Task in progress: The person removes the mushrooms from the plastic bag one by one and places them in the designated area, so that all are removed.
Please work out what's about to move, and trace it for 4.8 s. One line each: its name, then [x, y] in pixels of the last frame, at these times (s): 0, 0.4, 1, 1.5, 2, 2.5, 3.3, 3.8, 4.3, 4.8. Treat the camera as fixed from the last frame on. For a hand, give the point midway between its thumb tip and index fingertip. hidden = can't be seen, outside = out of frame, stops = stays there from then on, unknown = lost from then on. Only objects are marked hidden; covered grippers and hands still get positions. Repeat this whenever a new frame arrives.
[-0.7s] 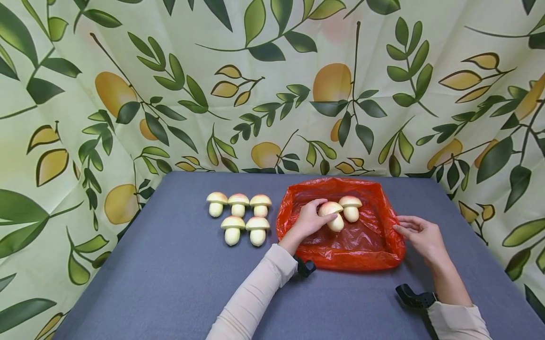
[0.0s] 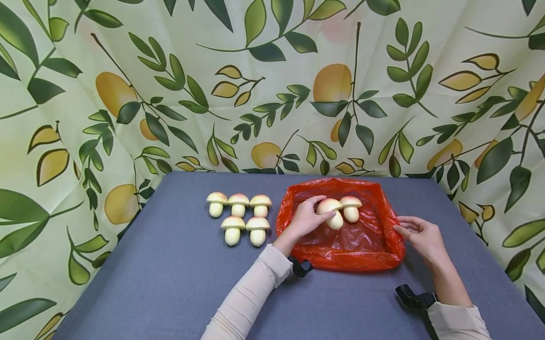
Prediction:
toy mushroom: [332, 213] [330, 212] [323, 216] [314, 219] [304, 223] [293, 224] [276, 228] [260, 227] [245, 223] [233, 222]
left hand: [335, 205] [333, 204] [326, 207] [317, 211] [306, 215] [297, 217] [278, 221] [260, 220] [245, 217] [232, 216]

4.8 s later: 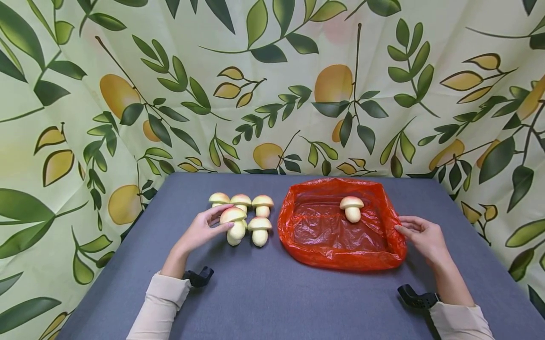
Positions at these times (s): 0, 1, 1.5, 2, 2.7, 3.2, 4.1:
toy mushroom: [235, 222] [216, 223] [212, 225] stops
left hand: [234, 216] [216, 215] [210, 219] [210, 222] [212, 221] [212, 219] [208, 214]

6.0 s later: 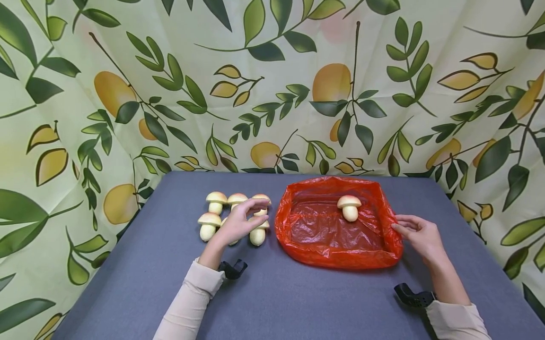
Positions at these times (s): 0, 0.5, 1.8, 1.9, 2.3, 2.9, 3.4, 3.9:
left hand: [270, 211] [290, 215] [334, 223] [337, 225] [345, 222] [362, 217] stops

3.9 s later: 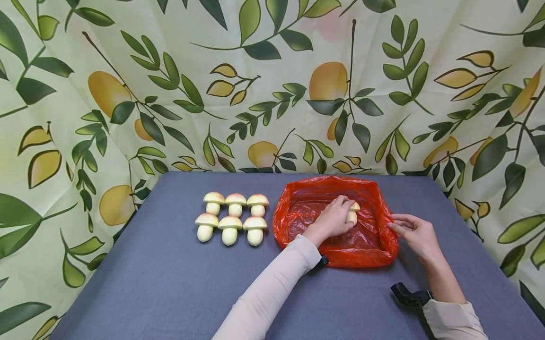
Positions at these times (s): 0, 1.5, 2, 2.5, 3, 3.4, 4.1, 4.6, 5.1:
toy mushroom: [351, 212] [351, 223] [349, 222] [346, 222] [343, 224] [337, 229] [320, 235] [304, 238] [292, 250]
left hand: [359, 214] [355, 218] [352, 216] [348, 216] [345, 218] [339, 223] [321, 229] [305, 232] [293, 245]

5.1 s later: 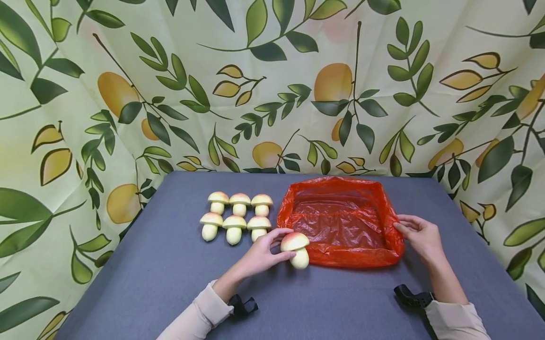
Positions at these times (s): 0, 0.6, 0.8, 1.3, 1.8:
toy mushroom: [296, 249] [275, 259] [269, 261] [258, 264] [254, 259]
left hand: [297, 245] [278, 255] [272, 256] [262, 259] [256, 256]

